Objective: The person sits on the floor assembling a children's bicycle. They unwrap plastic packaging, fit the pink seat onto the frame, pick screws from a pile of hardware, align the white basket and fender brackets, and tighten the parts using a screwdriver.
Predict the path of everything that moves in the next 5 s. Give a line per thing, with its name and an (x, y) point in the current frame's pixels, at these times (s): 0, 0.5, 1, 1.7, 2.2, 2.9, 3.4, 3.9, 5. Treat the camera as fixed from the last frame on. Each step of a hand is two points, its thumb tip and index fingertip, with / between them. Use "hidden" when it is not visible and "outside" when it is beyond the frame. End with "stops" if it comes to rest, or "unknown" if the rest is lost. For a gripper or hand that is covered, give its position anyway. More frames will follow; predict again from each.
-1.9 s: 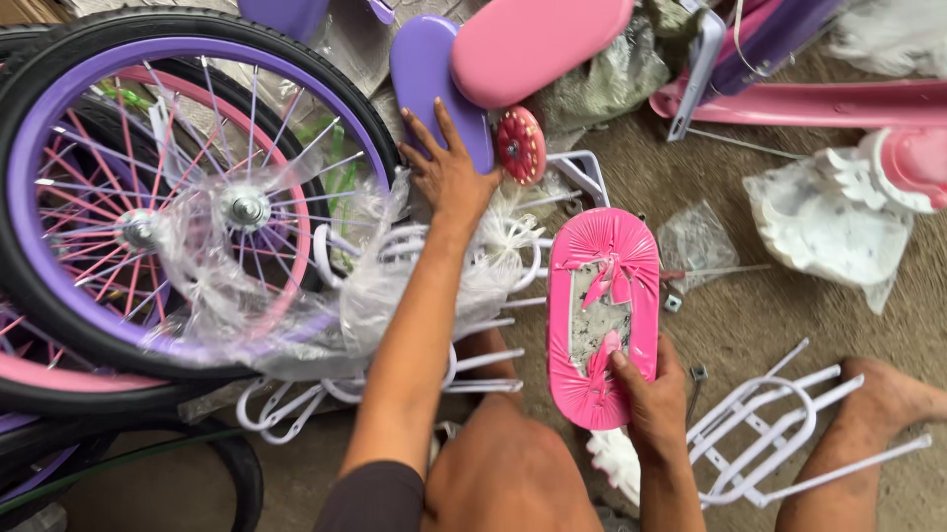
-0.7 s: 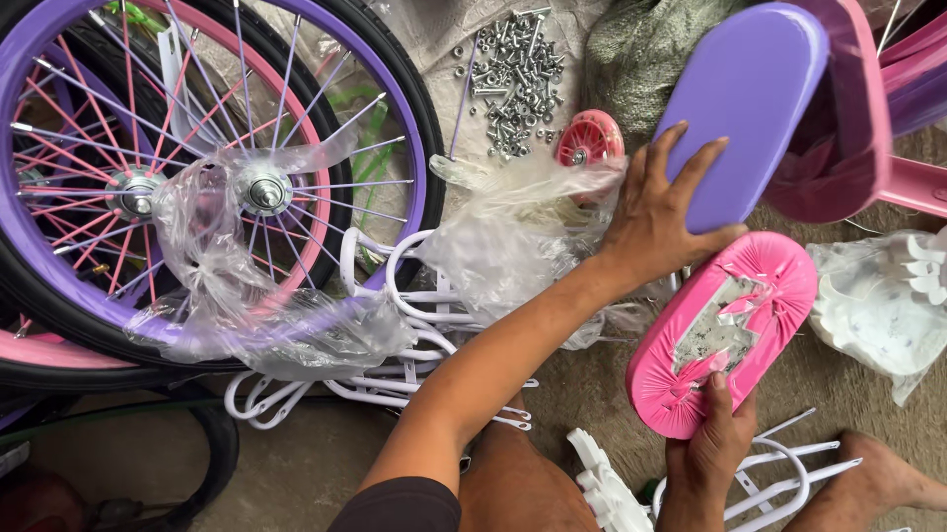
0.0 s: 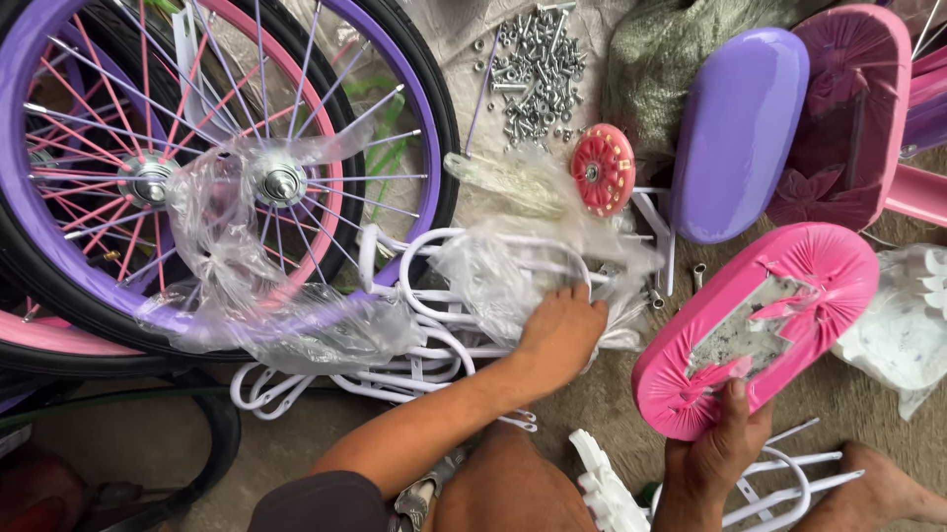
pink seat pad with exposed grey underside: (755, 330) (799, 329) (747, 325) (736, 325) (706, 320) (695, 329) (686, 322) (687, 334) (788, 380)
clear plastic bag: (540, 281) (585, 300) stops
small silver screw: hidden hidden hidden hidden (527, 73) (585, 152) (559, 237) (609, 283) (466, 305)
left hand: (582, 334)/(589, 315) (604, 413)/(609, 395) (531, 83)/(508, 62) (529, 64)/(513, 51) (554, 70)/(548, 64) (578, 172)/(593, 154) (558, 248)/(568, 234) (576, 275)/(597, 261) (454, 333)/(478, 297)
right hand: (739, 384)/(754, 355) (770, 401)/(778, 358) (733, 388)/(746, 347) (728, 385)/(737, 348) (704, 371)/(718, 338) (693, 381)/(713, 349) (688, 376)/(708, 339) (689, 389)/(706, 353) (726, 428)/(779, 417)

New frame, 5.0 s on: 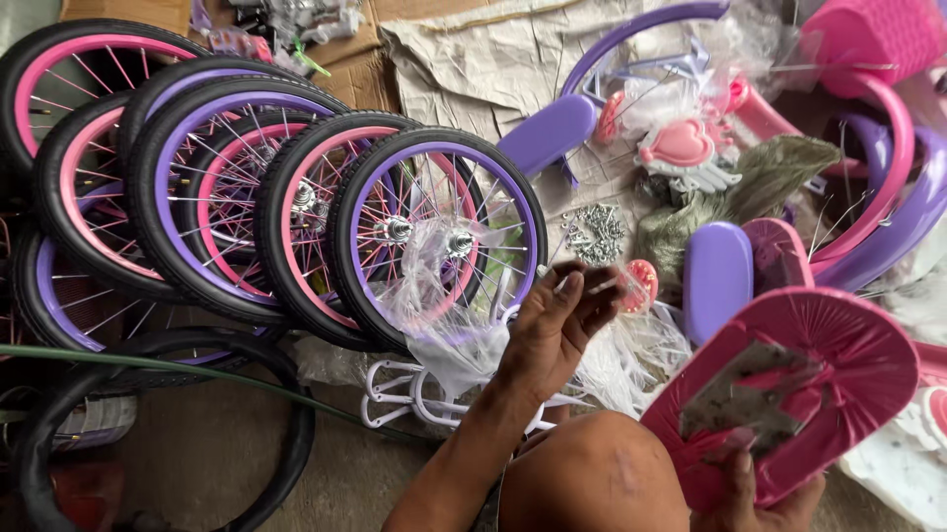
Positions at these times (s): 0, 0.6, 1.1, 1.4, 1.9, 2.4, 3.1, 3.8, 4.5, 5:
pink seat pad with exposed grey underside: (772, 402) (811, 437) (805, 442) (805, 446) (806, 450) (804, 453) (803, 457) outside outside outside
small silver screw: (580, 272) (607, 270) (612, 274) (614, 278) (616, 288) (626, 298) (647, 314) (619, 325) (568, 278) (582, 256)
left hand: (573, 283)/(584, 272) (594, 284)/(604, 266) (597, 291)/(612, 259) (599, 296)/(614, 259) (604, 305)/(618, 260) (613, 317)/(627, 270) (626, 321)/(643, 313) (606, 311)/(616, 323) (587, 267)/(579, 283) (599, 244)/(586, 260)
right hand: (739, 443)/(777, 441) (771, 480)/(806, 476) (771, 490)/(810, 477) (769, 493)/(814, 483) (770, 493)/(812, 482) (772, 498)/(806, 488) (774, 501)/(814, 487) outside/(767, 514) outside outside

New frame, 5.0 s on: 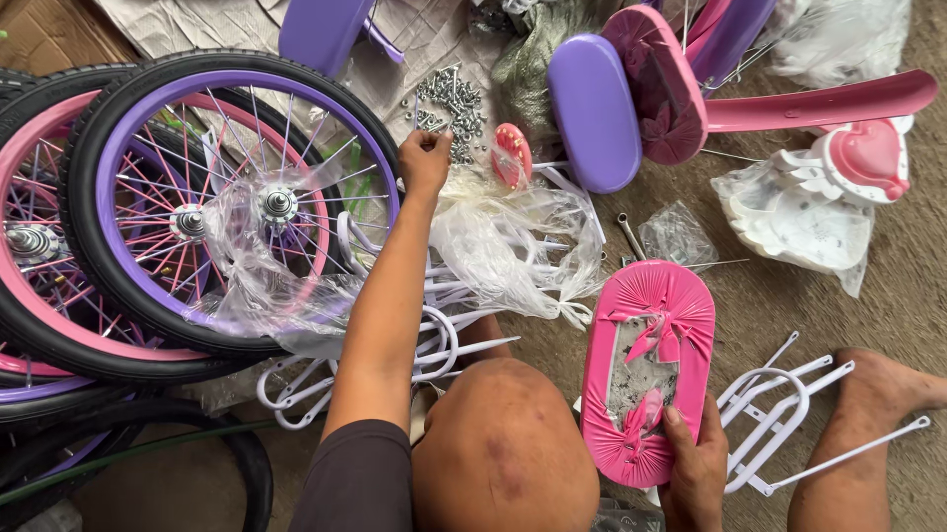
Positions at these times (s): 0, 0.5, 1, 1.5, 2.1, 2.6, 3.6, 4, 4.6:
pink seat pad with exposed grey underside: (648, 372) (637, 363) (631, 338) (585, 304) (594, 303) (594, 303) (573, 321) stops
small silver screw: (440, 136) (429, 131) (481, 142) (558, 248) (586, 311) (585, 321) (601, 355) (571, 340) (554, 351)
left hand: (451, 113)/(447, 138) (441, 111)/(436, 136) (483, 146)/(476, 135) (548, 261)/(546, 241) (578, 326)/(581, 305) (577, 338)/(583, 318) (548, 327)/(551, 309) (556, 350)/(566, 332) (548, 355)/(556, 345)
right hand: (672, 409)/(674, 385) (661, 399)/(665, 375) (649, 373)/(651, 356) (599, 338)/(617, 310) (597, 313)/(578, 317) (595, 323)/(586, 316) (604, 356)/(589, 345) (576, 366)/(575, 343) (560, 347)/(547, 349)

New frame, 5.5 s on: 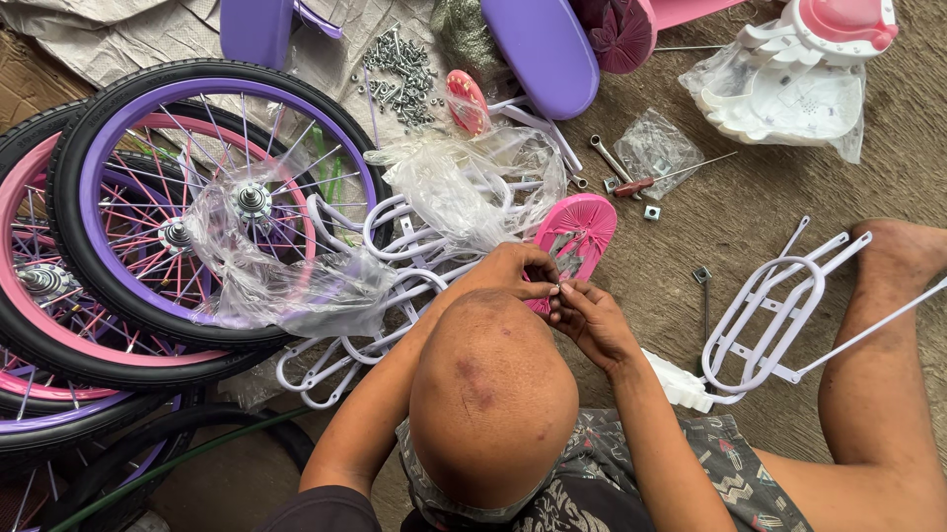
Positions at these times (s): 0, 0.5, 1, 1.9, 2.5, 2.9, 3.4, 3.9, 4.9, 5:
small silver screw: (558, 287) (558, 288) (558, 290) (557, 289) (556, 278) (560, 276) (552, 276) (545, 277) (531, 279) (533, 278)
left hand: (551, 294)/(555, 280) (551, 295)/(555, 279) (552, 297)/(553, 283) (548, 300)/(548, 288) (558, 275)/(548, 283) (560, 284)/(549, 284) (556, 275)/(544, 290) (527, 281)/(522, 297) (536, 276)/(531, 289) (536, 276)/(531, 289)
right hand: (567, 284)/(557, 288) (567, 285)/(557, 287) (568, 284)/(554, 286) (559, 288)/(545, 288) (553, 284)/(550, 276) (563, 281)/(559, 275) (553, 282)/(552, 272) (524, 299)/(529, 288) (531, 285)/(532, 279) (531, 286)/(535, 278)

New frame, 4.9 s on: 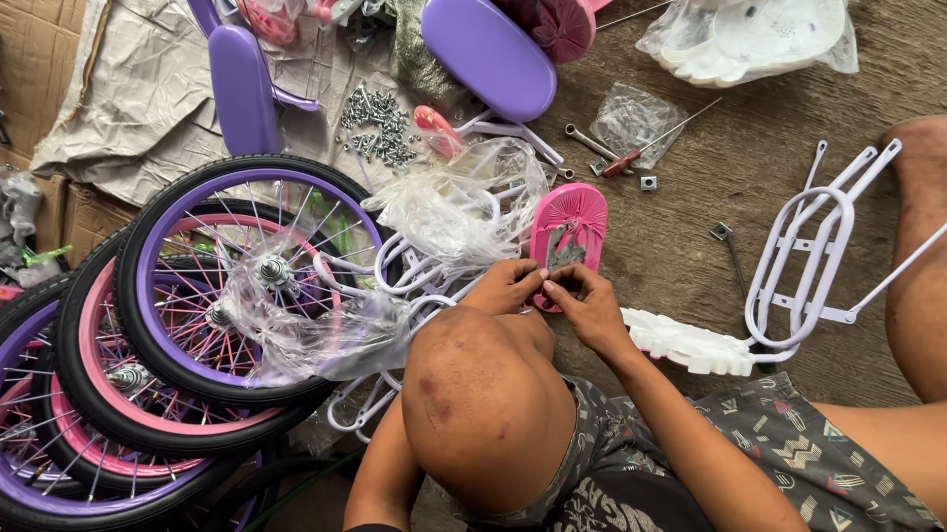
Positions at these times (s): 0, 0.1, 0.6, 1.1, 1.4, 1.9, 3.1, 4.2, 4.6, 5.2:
pink seat pad with exposed grey underside: (567, 244) (567, 244) (567, 244) (567, 244) (567, 244) (569, 249) (642, 220) (752, 335) (749, 322) (682, 298)
white metal rear rack with backrest: (800, 266) (800, 266) (800, 266) (800, 266) (800, 266) (805, 266) (874, 219) (737, 316) (732, 309) (669, 282)
left hand: (548, 273)/(549, 286) (548, 273)/(549, 287) (550, 272)/(547, 286) (539, 261)/(545, 275) (533, 272)/(541, 282) (558, 283)/(534, 272) (571, 254)/(568, 203) (650, 351)/(688, 332) (672, 363)/(688, 330) (622, 331)/(638, 314)
right hand: (543, 283)/(544, 277) (544, 284)/(547, 275) (549, 286)/(554, 280) (549, 263)/(551, 256) (438, 196)/(442, 177) (772, 276)/(804, 257) (792, 405)/(862, 377) (684, 458)/(702, 419) (669, 446)/(685, 408) (820, 510)/(846, 484)

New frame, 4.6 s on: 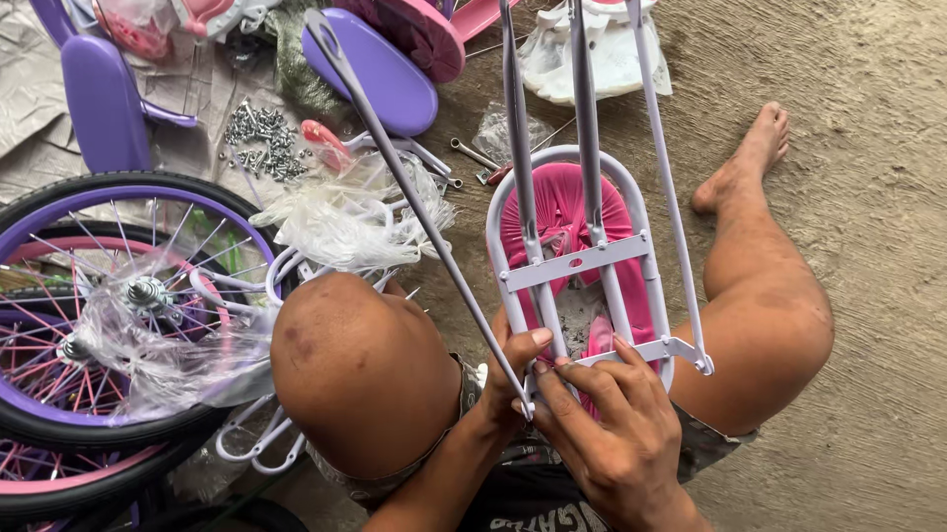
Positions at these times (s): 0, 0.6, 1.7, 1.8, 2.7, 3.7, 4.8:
pink seat pad with exposed grey underside: (577, 284) (533, 273) (528, 306) (523, 305) (533, 302) (521, 311) (531, 316)
white metal rear rack with backrest: (580, 284) (536, 271) (541, 301) (537, 300) (543, 302) (532, 312) (547, 321)
small silver screw: hidden hidden hidden hidden (631, 260) (612, 273) (547, 307)
left hand: (537, 336)/(552, 309) (498, 316)/(514, 301) (498, 334)/(518, 327) (496, 337)/(512, 321) (538, 342)/(534, 318) (506, 309)/(508, 294) (536, 320)/(530, 305)
right hand: (535, 406)/(542, 368) (639, 430)/(651, 402) (558, 355)/(557, 323) (555, 352)/(555, 324) (633, 266)/(645, 255) (613, 280)/(630, 268) (566, 325)/(557, 303)

